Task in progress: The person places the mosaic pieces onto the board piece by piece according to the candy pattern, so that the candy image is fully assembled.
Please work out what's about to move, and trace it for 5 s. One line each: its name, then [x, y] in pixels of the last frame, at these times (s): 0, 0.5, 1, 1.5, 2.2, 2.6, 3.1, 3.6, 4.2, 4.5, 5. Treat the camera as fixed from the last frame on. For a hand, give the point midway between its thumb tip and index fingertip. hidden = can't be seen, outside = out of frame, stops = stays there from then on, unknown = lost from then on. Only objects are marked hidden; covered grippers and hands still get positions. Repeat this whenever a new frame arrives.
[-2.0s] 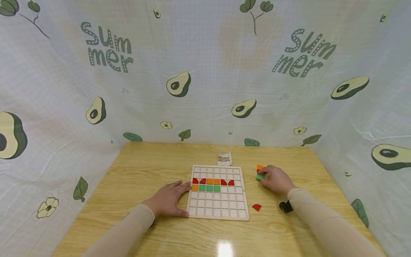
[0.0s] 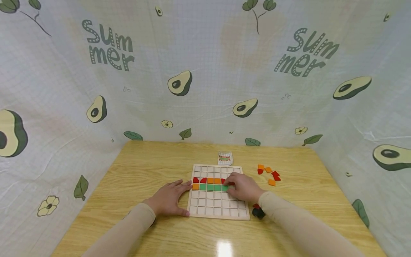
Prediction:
orange square tile: [272, 183] [272, 183] [272, 183] [271, 183] [269, 182] [265, 181] [252, 181] [233, 189] stops
right hand: [228, 191] [262, 183] [276, 185] [274, 185] [272, 185] [268, 184] [255, 185] [236, 191] [234, 192] [234, 192] [242, 190]

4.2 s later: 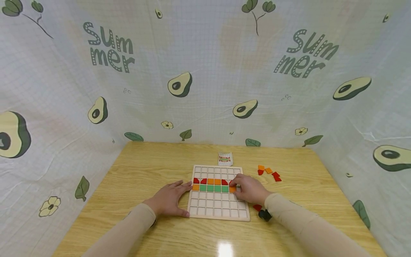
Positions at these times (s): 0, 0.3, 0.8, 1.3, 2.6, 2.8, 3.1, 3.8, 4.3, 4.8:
red quarter-circle tile: [258, 207] [258, 207] [258, 207] [258, 207] [257, 202] [257, 198] stops
right hand: [234, 193] [234, 193] [242, 191] [272, 185] [261, 205] [260, 202] [258, 199] [255, 200] [256, 198] [257, 201]

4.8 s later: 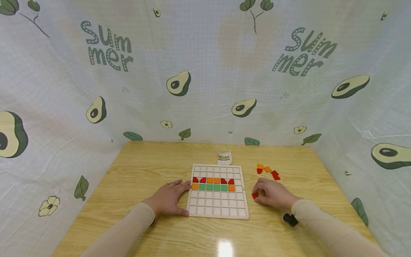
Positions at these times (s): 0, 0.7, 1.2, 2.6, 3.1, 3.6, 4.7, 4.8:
red quarter-circle tile: [255, 196] [255, 195] [254, 194] [253, 192] [245, 186] [214, 185] [194, 194] [194, 194]
right hand: [256, 200] [256, 200] [254, 198] [253, 197] [245, 191] [213, 190] [196, 196] [196, 195]

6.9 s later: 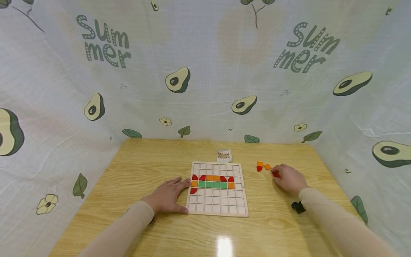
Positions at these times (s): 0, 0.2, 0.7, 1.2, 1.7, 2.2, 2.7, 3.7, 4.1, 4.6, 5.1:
red quarter-circle tile: [277, 176] [276, 175] [271, 177] [266, 179] [266, 180] [265, 181] [265, 182] [261, 179] [262, 179] [262, 179] [254, 177]
right hand: [276, 178] [276, 178] [272, 180] [269, 182] [268, 183] [267, 185] [266, 186] [265, 183] [265, 182] [266, 182] [257, 181]

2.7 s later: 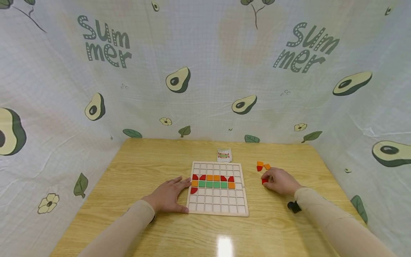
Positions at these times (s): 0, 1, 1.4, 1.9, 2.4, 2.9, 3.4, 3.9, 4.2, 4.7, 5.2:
red quarter-circle tile: [265, 181] [261, 179] [262, 179] [262, 179] [254, 177] [241, 177] [223, 182] [208, 186] [203, 189] stops
right hand: [266, 185] [265, 183] [265, 182] [266, 182] [257, 180] [243, 179] [224, 186] [209, 190] [203, 192] [203, 193] [221, 185]

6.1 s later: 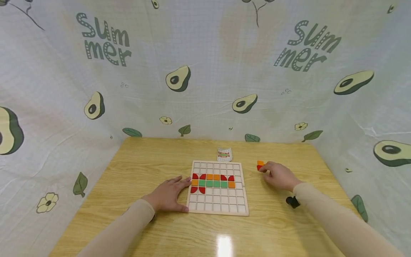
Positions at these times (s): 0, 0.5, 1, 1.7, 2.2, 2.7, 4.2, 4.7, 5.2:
orange square tile: [268, 166] [268, 166] [267, 167] [265, 170] [261, 170] [244, 172] [209, 190] stops
right hand: [265, 176] [271, 167] [270, 169] [268, 173] [264, 173] [247, 175] [210, 193] [209, 194] [223, 184]

